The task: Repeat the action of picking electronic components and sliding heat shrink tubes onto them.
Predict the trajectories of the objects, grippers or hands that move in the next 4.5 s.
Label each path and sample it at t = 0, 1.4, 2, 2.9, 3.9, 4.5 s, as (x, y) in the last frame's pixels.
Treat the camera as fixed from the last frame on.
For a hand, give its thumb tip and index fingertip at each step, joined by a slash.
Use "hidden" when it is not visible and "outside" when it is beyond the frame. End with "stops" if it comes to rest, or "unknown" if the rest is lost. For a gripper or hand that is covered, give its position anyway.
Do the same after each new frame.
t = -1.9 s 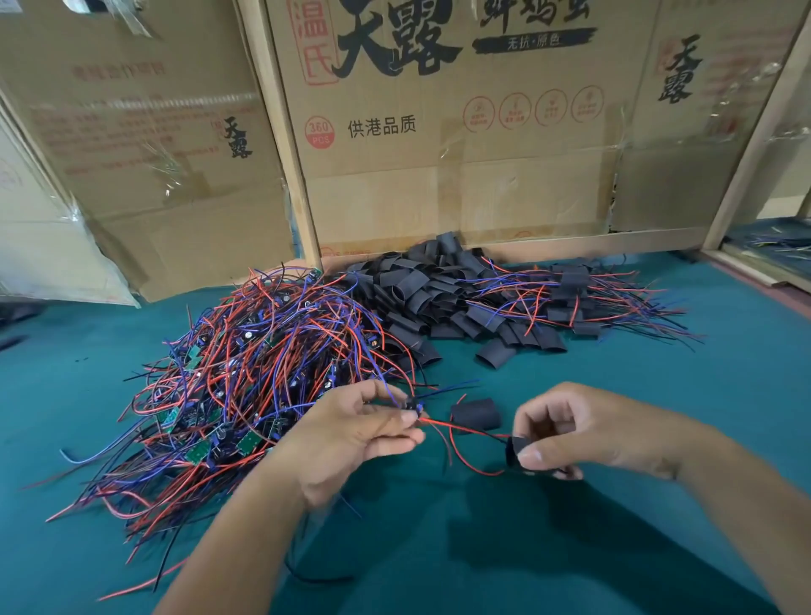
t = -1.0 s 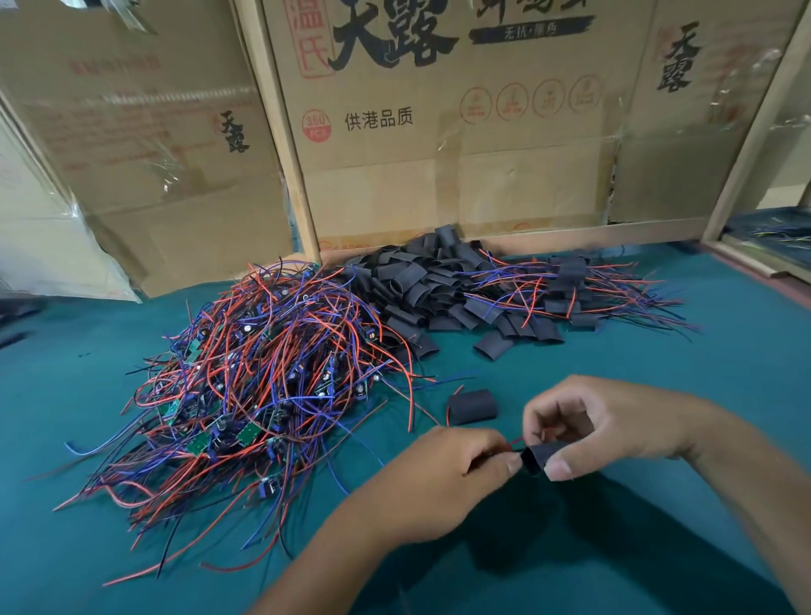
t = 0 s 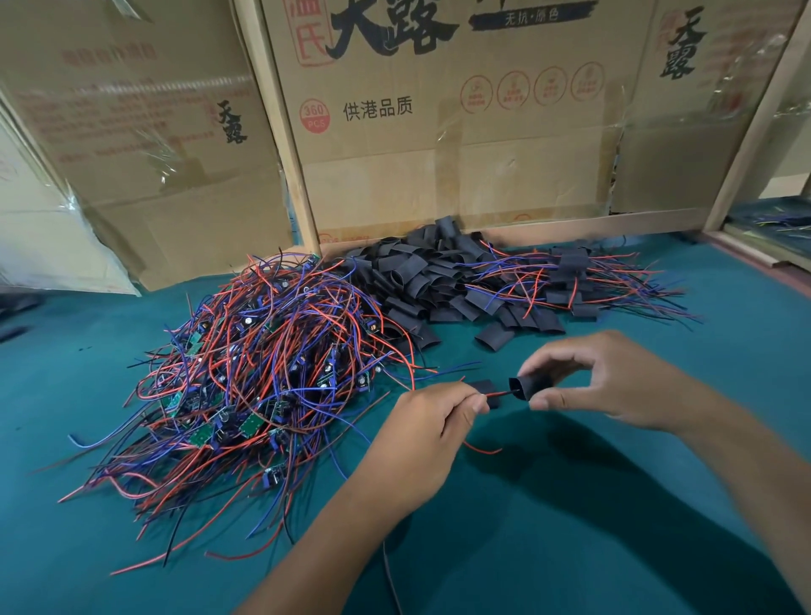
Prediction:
small circuit board with wires: hidden (435, 430) (450, 421) (451, 415) (461, 406) (467, 411)
black heat shrink tube: (531, 385) (479, 435) (478, 417) stops
left hand: (480, 393)/(479, 416) (449, 442)/(434, 429) (452, 433)/(443, 428) (451, 427)/(444, 413) (451, 414)/(457, 386) (449, 413)/(452, 388)
right hand: (533, 406)/(522, 383) (465, 454)/(470, 424) (462, 437)/(471, 407) (460, 421)/(460, 408) (461, 422)/(459, 401) (471, 401)/(473, 413)

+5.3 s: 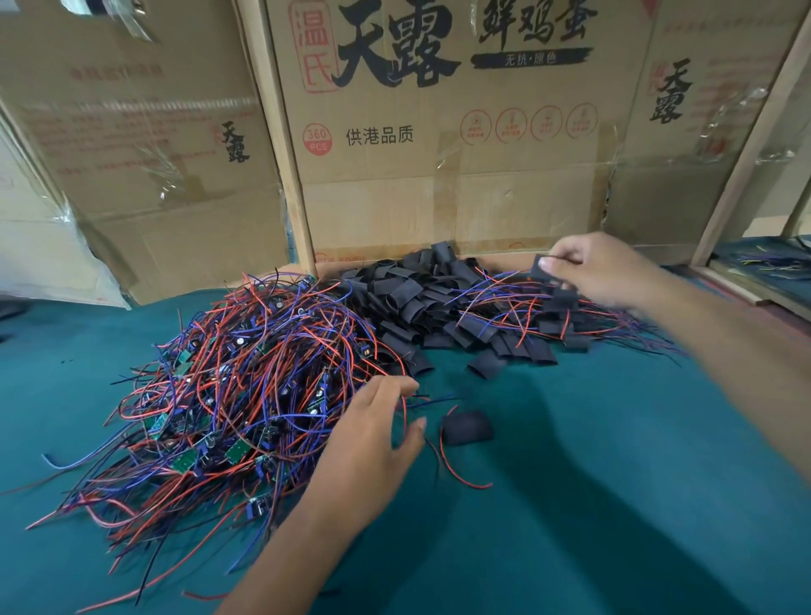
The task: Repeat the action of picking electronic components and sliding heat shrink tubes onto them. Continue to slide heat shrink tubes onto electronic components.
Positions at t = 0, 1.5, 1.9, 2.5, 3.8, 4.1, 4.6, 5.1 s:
small circuit board with wires: hidden hidden hidden (295, 345) (437, 391) (435, 398) (379, 386) (415, 432)
right hand: (539, 262)/(544, 277) (314, 411)/(324, 414) (243, 515)/(269, 491) (276, 356)/(307, 368) (453, 386)/(455, 393) (445, 390)/(447, 396) (503, 358)/(498, 363) (427, 305)/(431, 311)

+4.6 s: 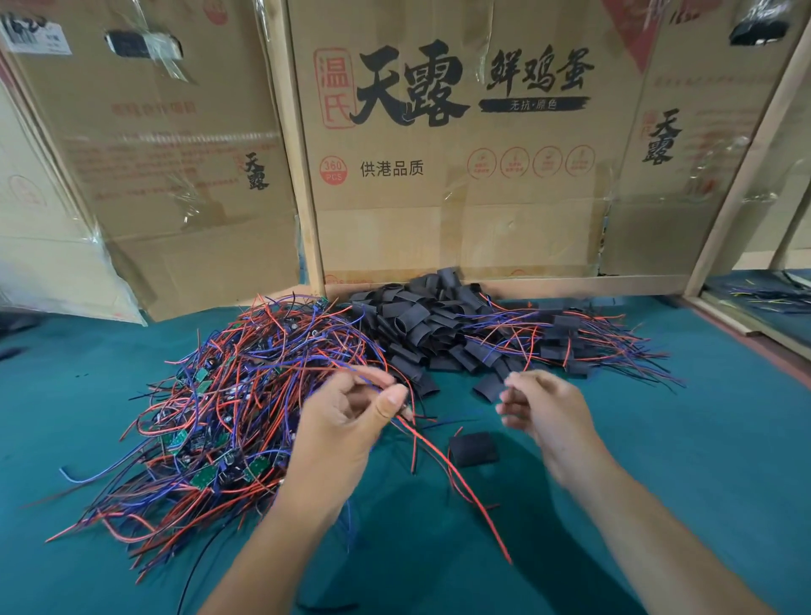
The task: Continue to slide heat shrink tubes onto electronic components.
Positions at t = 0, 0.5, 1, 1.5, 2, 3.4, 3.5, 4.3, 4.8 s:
small circuit board with wires: (395, 408) (426, 454) (431, 457) (427, 456) (418, 419) (315, 377) (316, 377) (423, 430) (433, 427)
black heat shrink tube: hidden (421, 332) (407, 320) (507, 422) (512, 428) (471, 441) (470, 441) (447, 435) (459, 430)
left hand: (398, 392)/(393, 384) (460, 454)/(431, 448) (461, 457)/(431, 455) (454, 449)/(429, 454) (428, 401)/(405, 405) (309, 350)/(294, 370) (310, 350)/(295, 369) (422, 406)/(396, 426) (428, 420)/(419, 428)
right hand: (508, 383)/(503, 388) (434, 330)/(438, 336) (414, 310)/(417, 311) (508, 417)/(519, 420) (499, 433)/(501, 414) (474, 416)/(437, 440) (475, 415)/(436, 438) (436, 449)/(430, 420) (441, 443)/(444, 412)

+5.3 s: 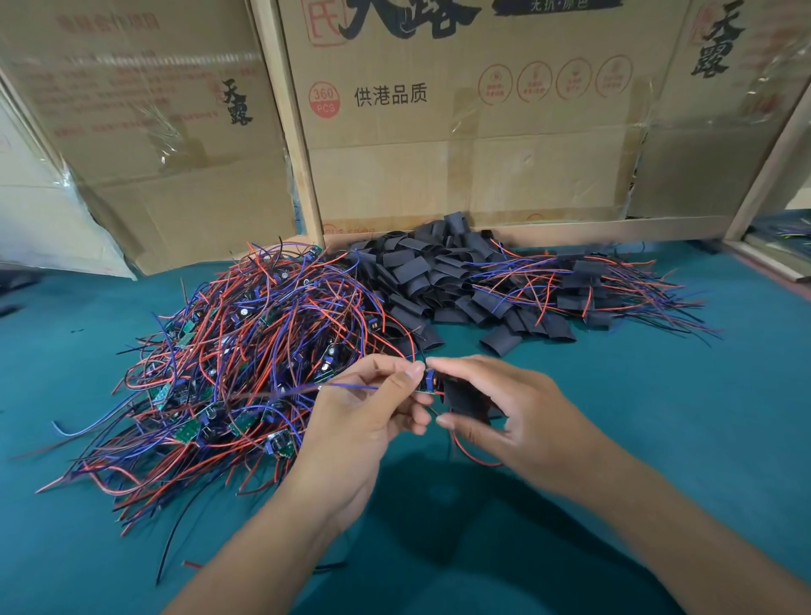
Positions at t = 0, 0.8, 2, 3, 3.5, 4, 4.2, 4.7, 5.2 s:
small circuit board with wires: (428, 379) (421, 380) (423, 377) (429, 379) (426, 376) (436, 385) (446, 391) (495, 364) (555, 227)
black heat shrink tube: (465, 397) (441, 390) (452, 379) (450, 385) (452, 378) (455, 384) (460, 392) (500, 363) (553, 222)
left hand: (420, 373)/(422, 377) (411, 369)/(410, 379) (412, 366)/(417, 372) (420, 371)/(419, 377) (415, 363)/(423, 371) (425, 382)/(434, 386) (432, 384)/(436, 388) (452, 385)/(441, 388) (458, 406)/(461, 420)
right hand: (440, 414)/(428, 358) (443, 385)/(449, 423) (452, 393)/(433, 373) (439, 408)/(436, 381) (443, 401)/(433, 373) (440, 410)/(437, 377) (457, 383)/(451, 398) (492, 365)/(488, 382) (551, 225)/(552, 227)

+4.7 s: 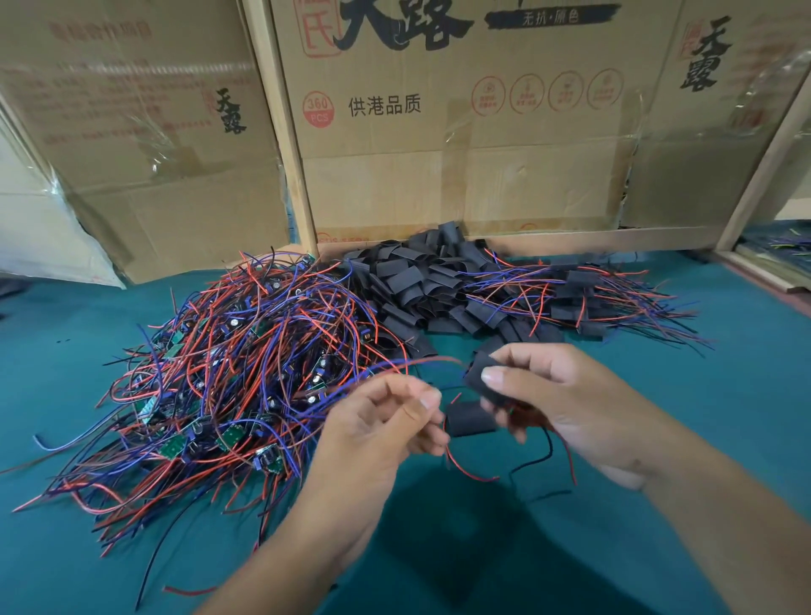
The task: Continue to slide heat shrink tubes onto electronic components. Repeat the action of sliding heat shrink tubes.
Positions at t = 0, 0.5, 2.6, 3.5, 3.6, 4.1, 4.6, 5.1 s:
small circuit board with wires: (488, 377) (548, 237) hidden hidden hidden hidden hidden hidden
black heat shrink tube: (492, 379) (549, 236) (550, 258) stops
black heat shrink tube: (421, 347) (421, 347) (421, 347) (421, 347) (421, 347) (421, 347) (436, 333) (473, 414)
left hand: (444, 399)/(433, 401) (451, 420)/(454, 435) unknown
right hand: (485, 378)/(481, 395) (544, 235)/(545, 237) unknown

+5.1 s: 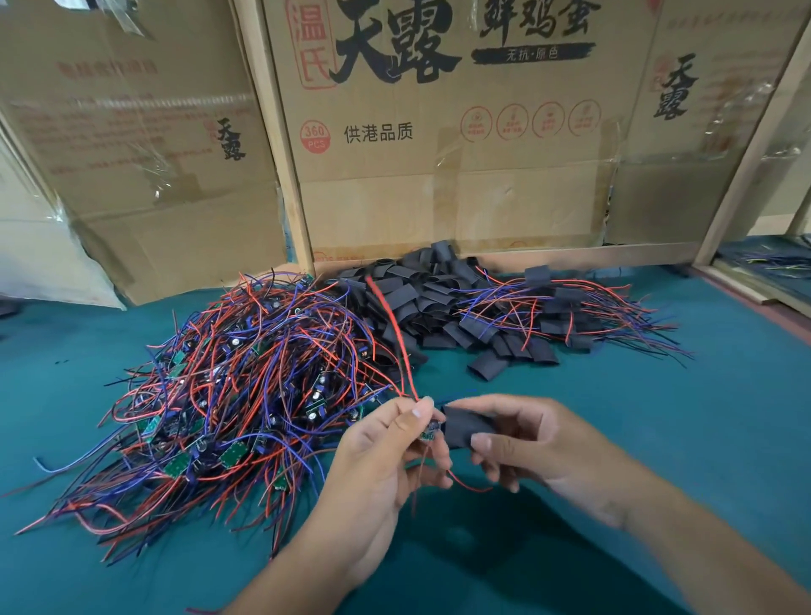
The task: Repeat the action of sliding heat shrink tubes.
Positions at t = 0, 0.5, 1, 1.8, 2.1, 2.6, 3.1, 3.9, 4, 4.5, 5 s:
small circuit board with wires: (430, 427) (438, 436) (439, 464) (440, 493) (440, 505) (416, 530) (390, 557) (386, 564) (385, 562) (409, 559) (434, 516)
black heat shrink tube: (468, 427) (501, 445) (599, 438) (579, 383) (564, 393) (543, 418) (553, 381) (548, 380) (543, 385) (496, 439) (524, 425)
left hand: (436, 409)/(445, 423) (437, 418)/(467, 431) (440, 432)/(458, 473) (458, 453)/(467, 484) (469, 459)/(455, 499) (470, 451)/(468, 486) (475, 454)/(466, 493) (483, 472)/(465, 509) (480, 467)/(466, 508) (448, 466)/(469, 485) (493, 536)/(463, 480)
right hand: (467, 445)/(448, 414) (475, 459)/(465, 446) (531, 410)/(485, 417) (546, 370)/(518, 388) (530, 382)/(503, 397) (510, 393)/(467, 413) (542, 363)/(502, 370) (540, 369)/(495, 362) (534, 370)/(490, 364) (477, 439)/(450, 427) (493, 414)/(485, 422)

